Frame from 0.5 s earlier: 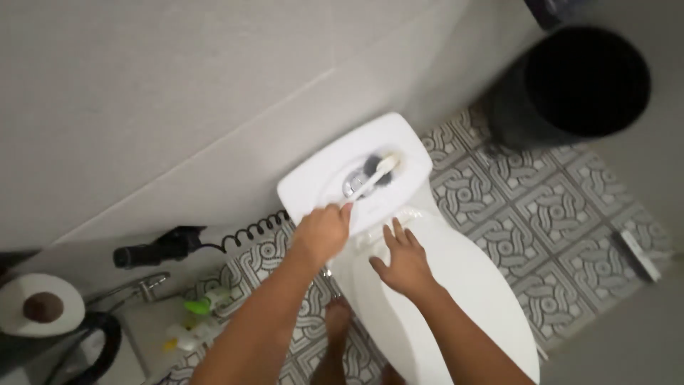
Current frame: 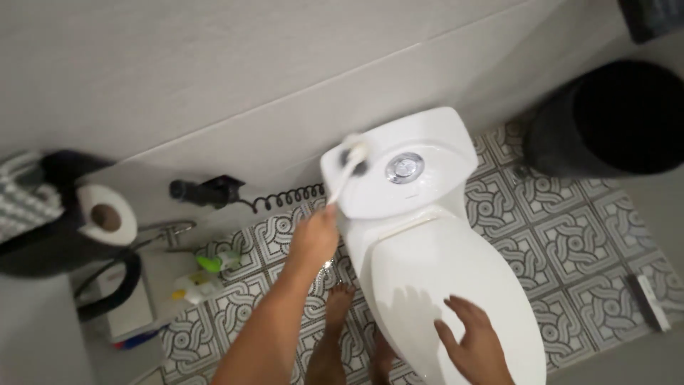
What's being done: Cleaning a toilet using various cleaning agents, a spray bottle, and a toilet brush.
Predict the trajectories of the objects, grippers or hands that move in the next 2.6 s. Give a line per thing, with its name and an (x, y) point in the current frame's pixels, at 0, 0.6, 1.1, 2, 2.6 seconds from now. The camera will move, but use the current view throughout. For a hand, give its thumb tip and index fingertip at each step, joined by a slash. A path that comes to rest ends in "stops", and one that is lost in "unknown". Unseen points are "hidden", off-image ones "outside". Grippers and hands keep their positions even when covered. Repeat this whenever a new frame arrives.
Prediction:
white toilet brush: (344, 175) (337, 216) (438, 185) (343, 207) (342, 207)
left hand: (325, 213)/(325, 223) (327, 246)/(322, 258) (413, 206)/(400, 214) (335, 234)/(324, 240) (326, 234)/(320, 246)
right hand: (436, 325)/(445, 303) (445, 332)/(452, 312) (452, 341)/(458, 323) (458, 343)/(463, 326) (447, 336)/(450, 316)

